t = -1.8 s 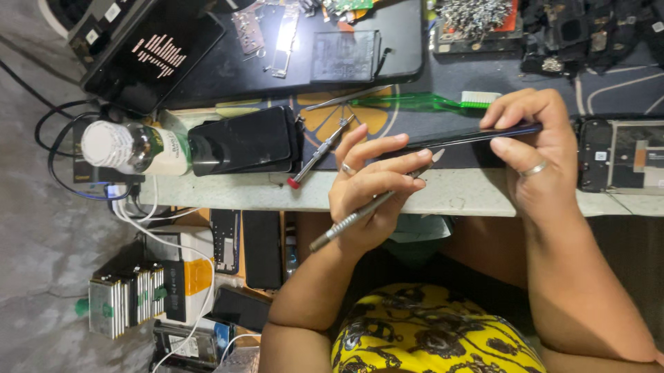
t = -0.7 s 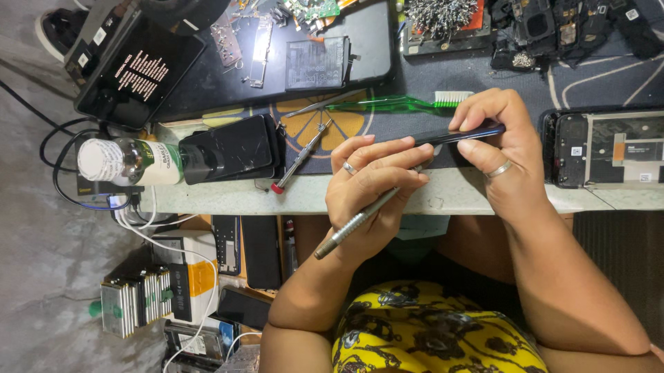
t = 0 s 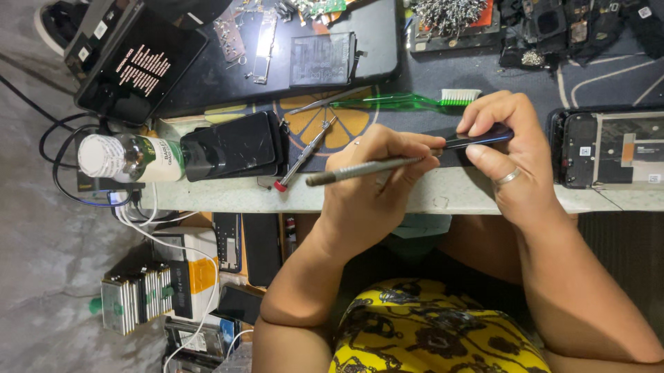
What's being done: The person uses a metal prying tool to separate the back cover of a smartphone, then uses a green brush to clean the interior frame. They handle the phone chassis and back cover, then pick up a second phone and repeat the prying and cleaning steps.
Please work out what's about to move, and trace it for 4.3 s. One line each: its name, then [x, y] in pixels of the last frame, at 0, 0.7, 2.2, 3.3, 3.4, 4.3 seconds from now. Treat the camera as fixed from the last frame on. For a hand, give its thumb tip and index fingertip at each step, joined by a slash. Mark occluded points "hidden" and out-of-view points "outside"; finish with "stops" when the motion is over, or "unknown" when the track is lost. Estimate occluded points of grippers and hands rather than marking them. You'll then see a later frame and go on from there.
metal prying tool: [376, 167] [414, 229] [410, 213] [403, 232] [398, 226] [390, 210]
dark blue phone chassis: [441, 145] [432, 143] [437, 140] [437, 143] [437, 142] [457, 141]
left hand: [437, 156]/[419, 152] [448, 180]/[433, 188] [438, 173]/[442, 167] [430, 180]/[421, 192] [419, 179]/[422, 184] [421, 170]/[419, 169]
right hand: [472, 151]/[483, 135] [470, 144]/[487, 131] [472, 143]/[488, 130] [474, 148]/[486, 135] [475, 148]/[485, 135] [449, 157]/[443, 142]

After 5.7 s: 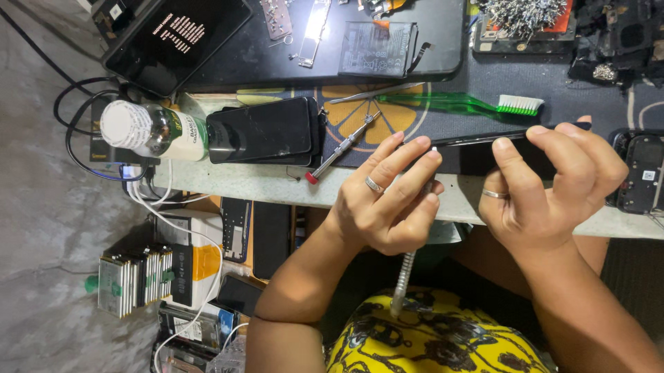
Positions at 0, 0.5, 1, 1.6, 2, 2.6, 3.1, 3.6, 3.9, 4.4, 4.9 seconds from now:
metal prying tool: [414, 236] [396, 226] [394, 228] [416, 235] [393, 220] [396, 235] [384, 228] [388, 234] [388, 230] [360, 206] [376, 223]
dark blue phone chassis: [486, 149] [490, 152] [486, 148] [488, 146] [494, 140] [496, 139] [498, 137] [498, 139] [498, 134] stops
left hand: [441, 180]/[428, 196] [430, 178]/[429, 175] [422, 180]/[428, 180] [440, 184]/[426, 196] [417, 175]/[427, 169] [424, 186]/[413, 191] [421, 169]/[404, 177] [414, 180]/[404, 187] [412, 177]/[400, 188] [407, 170]/[390, 167] [406, 172]/[390, 183]
right hand: [510, 160]/[496, 145] [500, 164]/[490, 147] [449, 174]/[448, 149] [451, 173]/[450, 147] [458, 171]/[456, 147] [450, 169]/[448, 144] [452, 169]/[446, 145] [454, 170]/[446, 145] [453, 169]/[447, 144] [451, 170]/[448, 143] [447, 163]/[447, 141]

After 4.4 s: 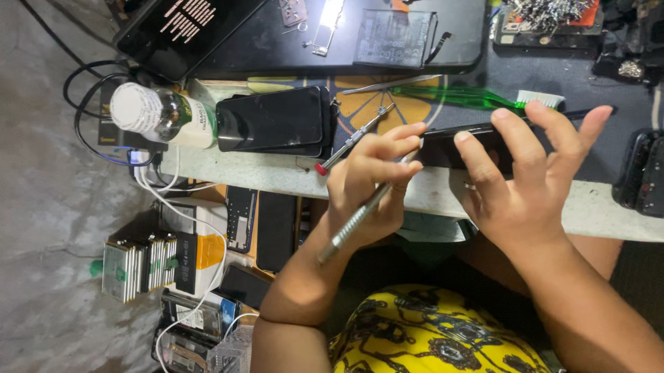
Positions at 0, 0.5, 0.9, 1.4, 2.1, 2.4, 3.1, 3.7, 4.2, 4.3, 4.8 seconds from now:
metal prying tool: [371, 201] [387, 218] [375, 206] [380, 216] [354, 178] [353, 162] [366, 196] [353, 191] [349, 170] [335, 159] [399, 215]
left hand: [420, 166]/[403, 162] [418, 168]/[403, 178] [415, 159]/[396, 163] [412, 166]/[411, 172] [416, 152]/[396, 147] [415, 149]/[396, 143] [413, 151]/[400, 152] [396, 163]/[382, 155] [392, 156]/[379, 146] [391, 150]/[378, 140] [425, 153]/[411, 157]
right hand: [462, 167]/[461, 140] [458, 160]/[460, 137] [460, 156]/[459, 134] [464, 158]/[459, 137] [471, 155]/[461, 137] [471, 158]/[461, 134] [444, 155]/[430, 125] [449, 159]/[438, 129] stops

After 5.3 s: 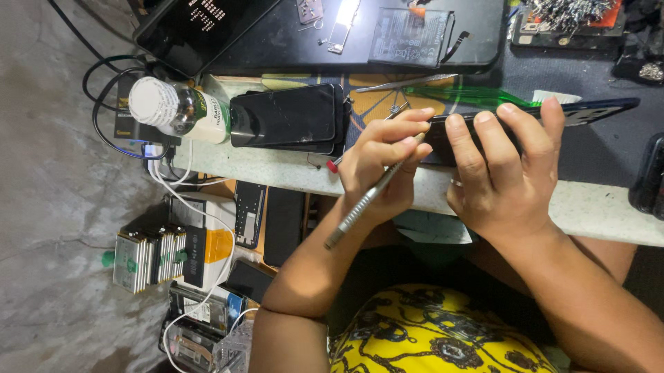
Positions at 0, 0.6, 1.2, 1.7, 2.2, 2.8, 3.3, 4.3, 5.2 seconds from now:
metal prying tool: [379, 188] [355, 151] [368, 184] [361, 178] [362, 175] [392, 201] [391, 195] [379, 139] [434, 169]
dark blue phone chassis: [529, 123] [528, 120] [528, 118] [529, 117] [528, 121] [529, 120] [536, 120] [548, 112] [553, 107]
left hand: [429, 143]/[411, 140] [418, 140]/[403, 130] [420, 152]/[399, 144] [411, 150]/[393, 143] [413, 150]/[393, 140] [427, 142]/[410, 152] [431, 132]/[412, 142] [445, 114]/[422, 119] [527, 112]/[499, 88]
right hand: [467, 154]/[454, 120] [463, 160]/[452, 126] [467, 155]/[452, 126] [466, 153]/[454, 121] [467, 155]/[454, 126] [467, 149]/[455, 118] [459, 144]/[462, 107] [460, 163]/[471, 96] [474, 122]/[599, 42]

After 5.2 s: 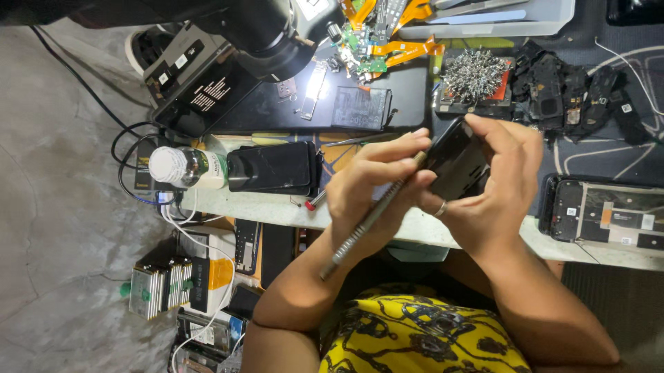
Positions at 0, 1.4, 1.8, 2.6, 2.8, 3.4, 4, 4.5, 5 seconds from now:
metal prying tool: [373, 214] [397, 241] [397, 251] [407, 263] [412, 263] [383, 197] [389, 221] [414, 224] [429, 240]
dark blue phone chassis: [460, 164] [451, 169] [452, 169] [444, 170] [446, 170] [468, 169] [496, 147] [496, 151] [502, 153]
left hand: [432, 173]/[407, 161] [434, 184]/[418, 182] [435, 190]/[422, 189] [429, 193]/[427, 188] [429, 191]/[424, 185] [443, 177]/[431, 170] [444, 182]/[426, 178] [467, 181]/[451, 172] [465, 197]/[461, 186]
right hand: [412, 173]/[477, 124] [425, 168]/[469, 143] [425, 174]/[466, 146] [425, 168]/[450, 145] [432, 168]/[454, 146] [421, 174]/[469, 144] [442, 156]/[538, 112] [463, 142]/[530, 119] [472, 144]/[537, 123]

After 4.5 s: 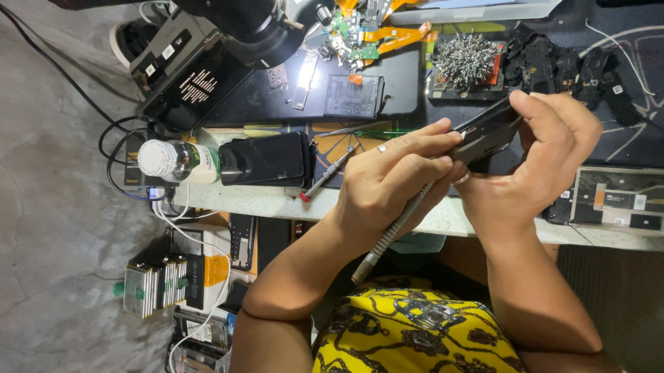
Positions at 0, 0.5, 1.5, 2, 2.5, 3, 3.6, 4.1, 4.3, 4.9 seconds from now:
metal prying tool: [407, 212] [422, 228] [334, 185] [323, 174] [324, 175] [324, 178] [325, 172] [332, 189] [336, 195] [379, 236]
dark blue phone chassis: [488, 136] [494, 138] [411, 120] [416, 128] [416, 131] [417, 136] [422, 135] [423, 137] [424, 137] [429, 135]
left hand: [459, 167]/[442, 158] [457, 183]/[453, 172] [378, 141]/[359, 138] [380, 144]/[365, 139] [381, 146]/[366, 139] [391, 160]/[366, 151] [389, 153]/[369, 148] [394, 160]/[373, 149] [400, 169]/[378, 152] [403, 182]/[401, 169]
right hand: [454, 128]/[521, 102] [464, 130]/[528, 106] [364, 140]/[425, 85] [366, 145]/[436, 93] [366, 145]/[434, 91] [379, 140]/[431, 103] [381, 145]/[441, 109] [374, 151]/[435, 109] [378, 150]/[436, 110] [402, 138]/[436, 115]

